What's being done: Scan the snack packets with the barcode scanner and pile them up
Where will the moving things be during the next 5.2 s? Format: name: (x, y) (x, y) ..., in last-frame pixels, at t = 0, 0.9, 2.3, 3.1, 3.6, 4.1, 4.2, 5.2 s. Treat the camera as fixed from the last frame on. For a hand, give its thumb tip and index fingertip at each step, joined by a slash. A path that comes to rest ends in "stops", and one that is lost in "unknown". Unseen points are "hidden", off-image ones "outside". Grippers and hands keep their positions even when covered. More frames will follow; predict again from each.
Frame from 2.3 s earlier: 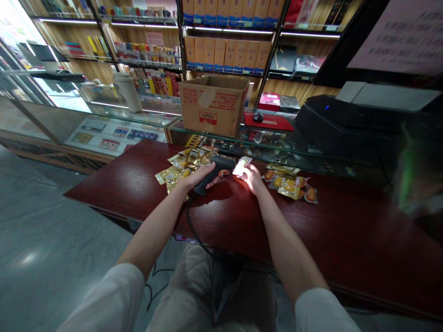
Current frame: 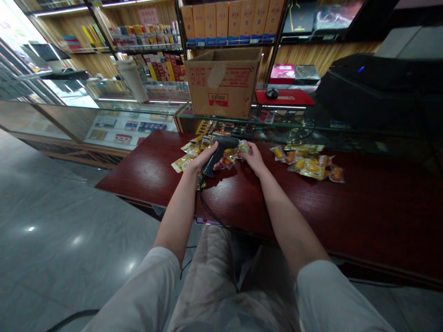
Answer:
black barcode scanner: (217, 153) (218, 152) (215, 150) (221, 156) (228, 159) (230, 160) (229, 159) (211, 148)
small yellow snack packet: (243, 148) (244, 148) (275, 154) (275, 154) (275, 154) (275, 154) (275, 154) hidden
small red-printed snack packet: hidden hidden (240, 158) (253, 153) (253, 152) (253, 155) (253, 155) (266, 154)
left hand: (218, 141)/(226, 155) (220, 140)/(224, 159) (214, 138)/(224, 149) (222, 144)/(225, 161) (230, 147)/(233, 164) (233, 149)/(235, 164) (233, 148)/(235, 164) (210, 137)/(218, 142)
right hand: (240, 152)/(242, 145) (241, 152)/(244, 146) (236, 163)/(238, 157) (254, 153)/(257, 149) (253, 153)/(256, 147) (251, 152)/(253, 147) (251, 152)/(253, 147) (264, 151)/(261, 147)

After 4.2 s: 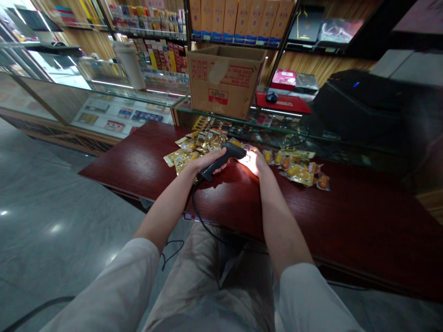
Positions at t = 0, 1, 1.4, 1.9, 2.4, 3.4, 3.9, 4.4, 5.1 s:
black barcode scanner: (223, 158) (206, 145) (205, 144) (211, 148) (218, 154) (232, 162) (228, 158) (214, 148) (197, 134)
small red-printed snack packet: (247, 156) (260, 156) (265, 156) (265, 156) (265, 156) hidden hidden hidden hidden
small yellow snack packet: (235, 143) (235, 143) (236, 143) (244, 156) (249, 158) (262, 154) (265, 150) (263, 156) (263, 156)
left hand: (227, 147)/(228, 163) (206, 133)/(213, 139) (204, 133)/(214, 144) (212, 136)/(220, 152) (223, 142)/(225, 160) (235, 150)/(236, 166) (233, 145)/(235, 161) unknown
right hand: (245, 153)/(248, 148) (258, 153)/(256, 149) (237, 148)/(243, 142) (245, 161)/(246, 153) (245, 163)/(248, 158) (263, 150)/(252, 151) (264, 149)/(259, 146) (272, 160)/(272, 154) (227, 152)/(238, 147)

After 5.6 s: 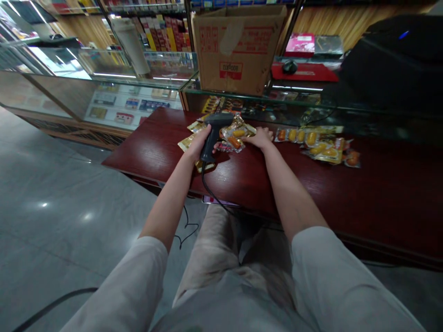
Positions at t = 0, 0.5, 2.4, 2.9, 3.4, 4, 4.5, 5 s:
black barcode scanner: (213, 134) (214, 136) (212, 137) (209, 135) (209, 136) (216, 144) (222, 146) (205, 134)
gold foil snack packet: (244, 132) (260, 126) (278, 123) (313, 134) (311, 139) stops
clear orange snack packet: (235, 143) (235, 143) (235, 143) (235, 143) (240, 144) (252, 149) (252, 146) (290, 136)
left hand: (210, 123)/(222, 128) (213, 125)/(225, 137) (211, 124)/(224, 138) (208, 124)/(221, 135) (206, 124)/(218, 134) (218, 133)/(225, 150) (225, 138)/(228, 152) (203, 120)/(219, 132)
right hand: (240, 140)/(254, 129) (261, 125)/(269, 121) (276, 122)/(277, 116) (282, 140)/(285, 135) (237, 152)/(238, 139) (252, 147)/(251, 149) (252, 147)/(250, 146) (285, 140)/(283, 136)

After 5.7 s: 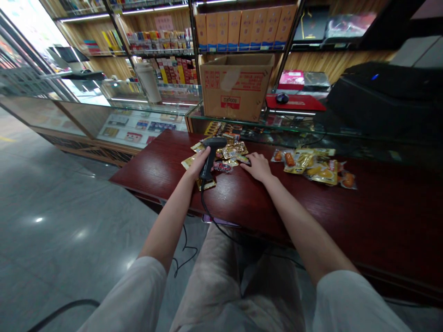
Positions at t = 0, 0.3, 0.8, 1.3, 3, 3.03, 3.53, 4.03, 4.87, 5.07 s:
black barcode scanner: (210, 155) (211, 155) (221, 164) (224, 165) (210, 153) (210, 153) (219, 158) (222, 164) (206, 153) (206, 152)
small green-yellow snack packet: (243, 160) (250, 158) (248, 158) (249, 160) (270, 152) stops
gold foil snack packet: hidden hidden hidden hidden (240, 149) (239, 149) (257, 158) (254, 160) (276, 156) (282, 158)
left hand: (212, 144)/(217, 150) (212, 147)/(218, 151) (223, 156)/(230, 166) (227, 159)/(233, 170) (210, 145)/(218, 152) (211, 145)/(218, 152) (218, 148)/(228, 157) (223, 156)/(229, 166) (200, 141)/(217, 150) unknown
right hand: (242, 165)/(244, 159) (250, 163)/(251, 158) (244, 163)/(245, 154) (246, 163)/(244, 152) (241, 155)/(247, 151) (243, 155)/(248, 151) (255, 160)/(257, 157) (253, 160)/(252, 156) (257, 166)/(265, 156) (260, 165)/(264, 160)

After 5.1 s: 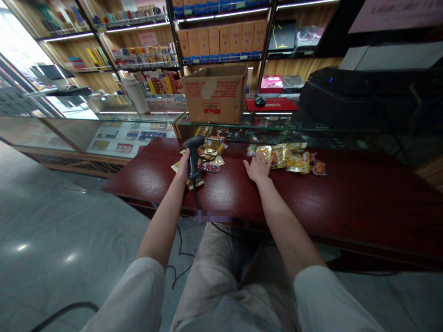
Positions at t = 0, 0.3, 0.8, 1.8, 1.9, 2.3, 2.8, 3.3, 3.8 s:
black barcode scanner: (193, 155) (193, 154) (194, 155) (198, 158) (198, 159) (198, 157) (201, 160) (207, 163) (209, 164)
gold foil snack packet: (217, 161) (217, 161) (218, 162) (216, 162) (216, 162) (219, 161) (240, 160) (236, 161) (235, 159)
right hand: (245, 162)/(248, 158) (242, 158)/(243, 152) (220, 163)/(225, 158) (211, 163)/(225, 155) (211, 164)/(223, 156) (218, 165)/(222, 160) (243, 162)/(241, 154) (238, 160)/(240, 153) (238, 159)/(239, 152)

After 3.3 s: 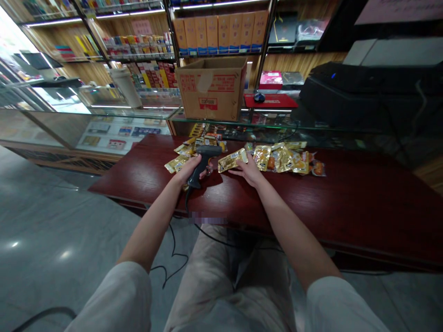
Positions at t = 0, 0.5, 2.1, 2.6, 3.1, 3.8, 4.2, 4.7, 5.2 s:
black barcode scanner: (202, 162) (204, 163) (204, 156) (190, 161) (191, 162) (205, 161) (214, 166) (211, 164) (205, 161)
gold foil snack packet: (233, 160) (231, 159) (272, 158) (272, 158) (272, 158) (272, 158) (272, 158) (272, 158) hidden
gold foil snack packet: hidden hidden hidden (210, 150) (212, 155) (236, 156) (239, 157) (240, 155) (267, 154)
left hand: (203, 153)/(213, 163) (206, 155)/(214, 163) (200, 144)/(214, 153) (186, 150)/(202, 158) (187, 151)/(202, 160) (203, 150)/(214, 156) (213, 154)/(223, 162) (210, 150)/(219, 158) unknown
right hand: (235, 159)/(237, 152) (234, 158)/(236, 151) (236, 160)/(235, 153) (206, 152)/(217, 150) (208, 159)/(215, 154) (237, 161)/(239, 156) (239, 162)/(240, 156) (242, 160)/(243, 151) (254, 159)/(254, 153)

